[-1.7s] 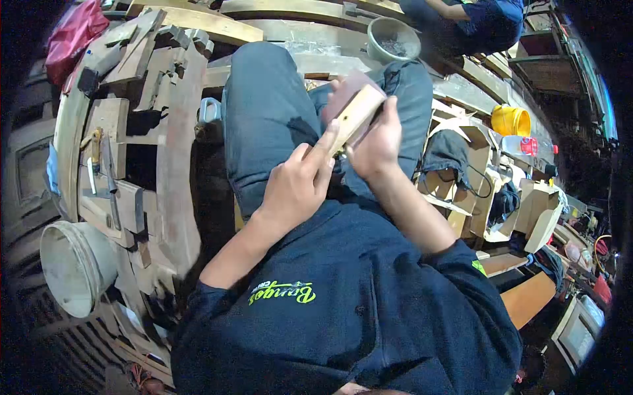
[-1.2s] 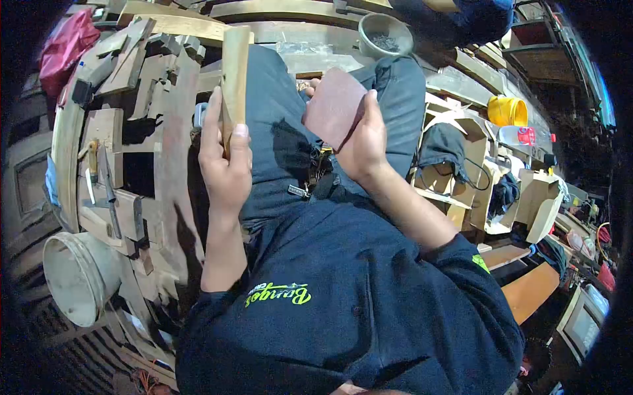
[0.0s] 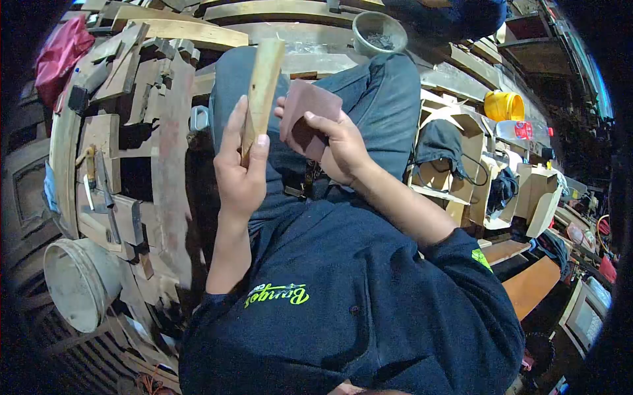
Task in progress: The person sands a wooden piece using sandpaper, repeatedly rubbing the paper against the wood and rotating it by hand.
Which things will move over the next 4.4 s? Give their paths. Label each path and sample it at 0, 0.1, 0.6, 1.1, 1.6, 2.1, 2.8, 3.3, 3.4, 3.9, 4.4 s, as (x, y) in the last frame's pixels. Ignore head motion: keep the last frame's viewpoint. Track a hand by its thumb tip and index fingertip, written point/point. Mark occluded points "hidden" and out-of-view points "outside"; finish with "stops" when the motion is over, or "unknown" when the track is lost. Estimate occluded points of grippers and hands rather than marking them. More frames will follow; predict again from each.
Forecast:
pale wooden stick: (261, 97) (278, 101) (309, 108) (321, 120) (309, 104) (326, 116) (323, 118) (309, 102) (318, 114) (320, 120) (295, 111)
reddish sandpaper sheet: (310, 118) (314, 114) (325, 112) (321, 103) (317, 105) (332, 93) (337, 90) (322, 105) (326, 94) (329, 100) (326, 102)
left hand: (259, 135)/(243, 103) (273, 138)/(261, 102) (299, 146)/(293, 105) (306, 159)/(301, 122) (300, 141)/(292, 102) (309, 152)/(306, 113) (306, 156)/(302, 118) (301, 139)/(294, 99) (306, 155)/(303, 114) (303, 160)/(300, 122) (286, 151)/(283, 115)
right hand: (305, 114)/(291, 95) (314, 108)/(300, 88) (358, 90)/(312, 77) (359, 93)/(321, 80) (351, 92)/(304, 79) (370, 83)/(326, 70) (373, 84)/(328, 68) (352, 91)/(307, 77) (367, 83)/(322, 71) (367, 91)/(323, 79) (357, 89)/(314, 79)

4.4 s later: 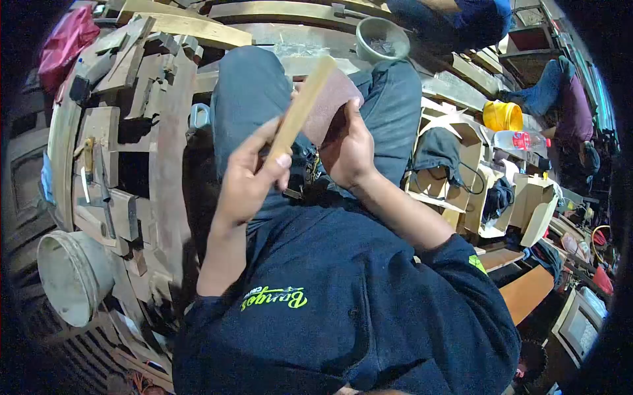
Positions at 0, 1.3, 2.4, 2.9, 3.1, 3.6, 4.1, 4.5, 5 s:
pale wooden stick: (299, 113) (320, 130) (302, 103) (323, 124) (272, 99) (261, 115) (266, 113) (292, 121) (359, 189)
reddish sandpaper sheet: (329, 106) (340, 100) (333, 105) (342, 98) (328, 103) (336, 98) (343, 94) (341, 90) (355, 82)
left hand: (288, 152)/(286, 116) (302, 161)/(302, 128) (295, 138)/(290, 105) (306, 157)/(305, 123) (267, 123)/(257, 93) (259, 134)/(266, 116) (267, 137)/(265, 117) (291, 165)/(286, 128) (315, 205)/(330, 182)
right hand: (360, 94)/(318, 82) (373, 101)/(337, 87) (354, 101)/(319, 88) (367, 97)/(335, 87) (357, 100)/(323, 92) (362, 88)/(333, 83) (364, 90)/(333, 71) (363, 92)/(335, 70) (367, 91)/(350, 65)

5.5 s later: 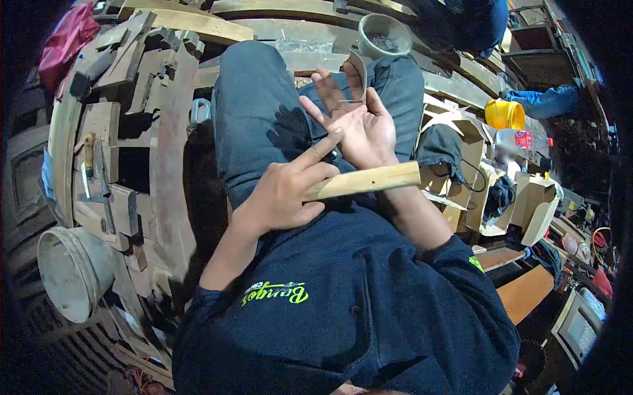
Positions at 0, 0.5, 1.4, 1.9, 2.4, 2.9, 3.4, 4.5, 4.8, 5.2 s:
pale wooden stick: (358, 182) (343, 168) (261, 124) (301, 106) (327, 116) (294, 93) (187, 95) (185, 69) (130, 75) (81, 123)
reddish sandpaper sheet: (356, 78) (359, 80) (365, 81) (333, 94) (342, 92) (331, 95) (422, 77) (427, 113) (432, 115) (423, 121)
left hand: (314, 201)/(331, 181) (307, 191)/(316, 167) (248, 156)/(242, 139) (298, 139)/(280, 105) (316, 154)/(317, 116) (294, 130)/(286, 93) (191, 124)/(194, 109) (200, 87)/(201, 70) (143, 86)/(146, 64) (90, 133)/(99, 106)
right hand: (368, 88)/(349, 61) (370, 86)/(351, 61) (377, 88)/(359, 64) (359, 85)/(315, 81) (370, 89)/(332, 84) (348, 102)/(321, 143) (445, 89)/(415, 64) (447, 122)/(430, 107) (451, 124)/(435, 109) (443, 131)/(427, 114)

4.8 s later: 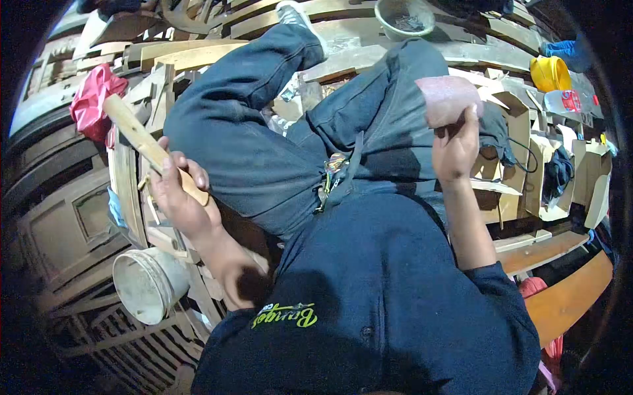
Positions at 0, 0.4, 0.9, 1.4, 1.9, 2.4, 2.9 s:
pale wooden stick: (153, 151) (131, 187) (143, 183) (154, 186) (225, 144) (189, 60) (172, 67)
reddish sandpaper sheet: (449, 100) (443, 108) (452, 101) (465, 89) (420, 106) outside (358, 11)
left hand: (165, 158)/(164, 137) (140, 194)/(141, 171) (149, 195)/(153, 169) (163, 201)/(169, 173) (235, 165)/(240, 142) (197, 62)/(205, 45) (171, 74)/(189, 56)
right hand: (472, 106)/(452, 92) (466, 116)/(446, 99) (473, 114)/(454, 94) (501, 106)/(470, 65) (426, 107)/(422, 91) outside (355, 0)/outside

